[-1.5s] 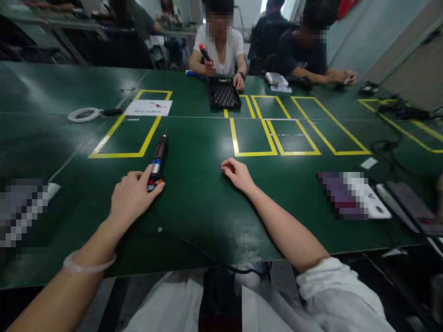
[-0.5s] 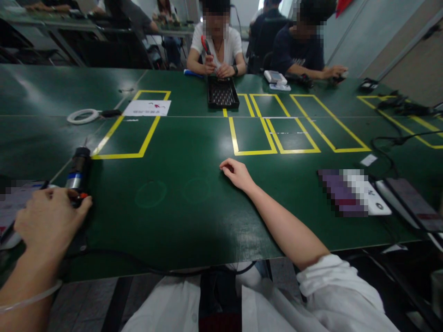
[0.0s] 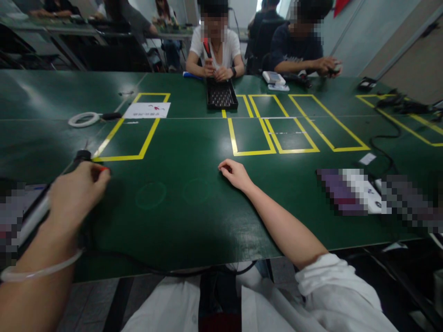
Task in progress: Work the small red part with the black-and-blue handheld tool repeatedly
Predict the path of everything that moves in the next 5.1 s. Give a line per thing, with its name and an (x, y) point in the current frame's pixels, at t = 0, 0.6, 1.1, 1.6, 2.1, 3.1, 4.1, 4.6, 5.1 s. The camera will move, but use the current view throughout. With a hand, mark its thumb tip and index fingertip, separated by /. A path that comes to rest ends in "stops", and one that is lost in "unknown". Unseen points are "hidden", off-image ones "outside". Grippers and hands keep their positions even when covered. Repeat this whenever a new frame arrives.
black-and-blue corded electric screwdriver: (78, 164) (78, 164) (78, 164) (78, 164) (78, 164) (78, 164) (78, 164) (71, 181) (91, 174)
small red part: (102, 169) (218, 165) stops
left hand: (120, 169)/(112, 168) (220, 165)/(219, 158) (216, 162)/(218, 161) (219, 168)/(218, 166) (219, 169)/(218, 165) (218, 172)/(217, 165) (139, 185)/(133, 171) (87, 203)/(77, 201) (121, 191)/(106, 186)

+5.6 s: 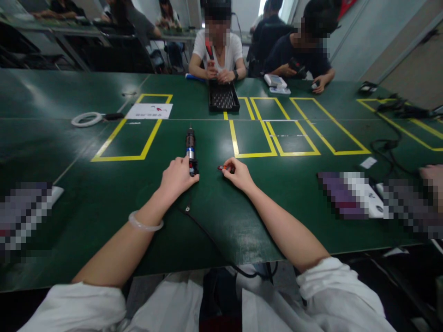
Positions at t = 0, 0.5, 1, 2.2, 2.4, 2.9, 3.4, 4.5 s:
black-and-blue corded electric screwdriver: (191, 153) (216, 152) (214, 153) (215, 152) (216, 152) (215, 152) (169, 161) (86, 172)
small red part: (222, 168) (221, 167) (221, 168) (222, 168) (222, 168) (218, 168) (171, 176) (84, 189)
left hand: (199, 175)/(191, 160) (220, 176)/(216, 159) (220, 176)/(215, 157) (223, 168)/(215, 155) (222, 170)/(215, 155) (219, 170)/(214, 155) (174, 178)/(165, 162) (96, 186)/(93, 182)

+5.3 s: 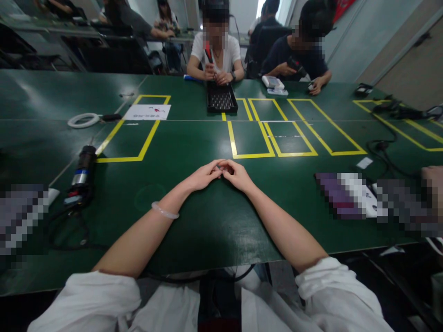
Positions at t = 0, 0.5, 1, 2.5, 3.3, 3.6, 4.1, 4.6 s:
left hand: (222, 172)/(227, 162) (214, 167)/(218, 164) (219, 171)/(218, 173) (219, 171)/(218, 170) stops

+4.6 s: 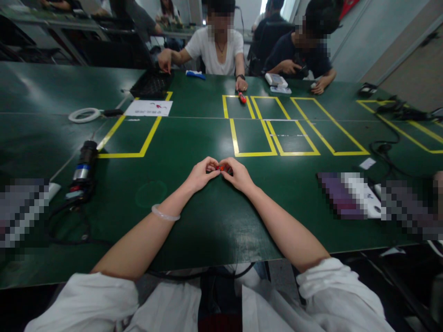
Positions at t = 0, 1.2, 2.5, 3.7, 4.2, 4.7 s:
black-and-blue corded electric screwdriver: (84, 170) (84, 170) (85, 170) (214, 150) stops
left hand: (220, 172)/(218, 167) (222, 172)/(222, 167) (102, 189)/(90, 183) (218, 173)/(214, 154) (222, 177)/(217, 157) (222, 176)/(216, 156)

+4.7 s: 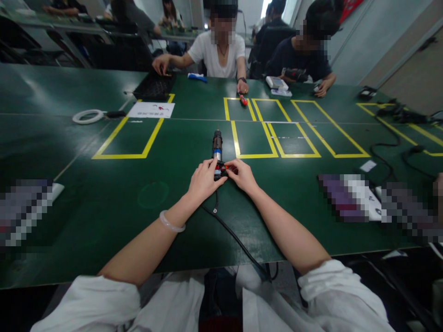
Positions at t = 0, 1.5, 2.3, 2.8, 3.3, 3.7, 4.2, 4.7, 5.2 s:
black-and-blue corded electric screwdriver: (217, 153) (219, 152) (190, 157) (121, 163) (102, 164) stops
small red part: (224, 168) (226, 168) (190, 175) (125, 179) (102, 181) (94, 179) (205, 163) (223, 169) (224, 169)
left hand: (224, 178)/(218, 158) (227, 170)/(219, 156) (193, 175)/(185, 159) (129, 178)/(116, 166) (108, 181)/(92, 171) (104, 178)/(89, 180) (205, 163)/(208, 159) (220, 165)/(223, 159) (223, 170)/(223, 169)

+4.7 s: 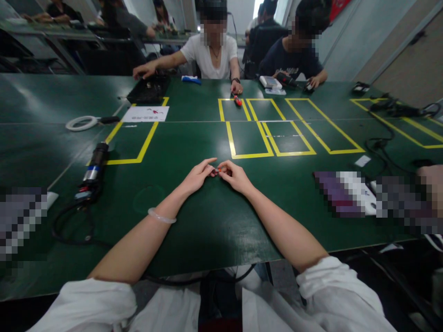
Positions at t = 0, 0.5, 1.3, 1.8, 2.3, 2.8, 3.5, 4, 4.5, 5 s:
black-and-blue corded electric screwdriver: (94, 171) (94, 171) (94, 171) (94, 171) (94, 171) (94, 171) (94, 171) (96, 170) (98, 170) (167, 159)
left hand: (214, 167)/(217, 160) (217, 172)/(217, 170) (217, 174)/(216, 171) (217, 176)/(215, 171) (216, 174)/(215, 170) (216, 173)/(215, 171) (189, 184)/(191, 170) unknown

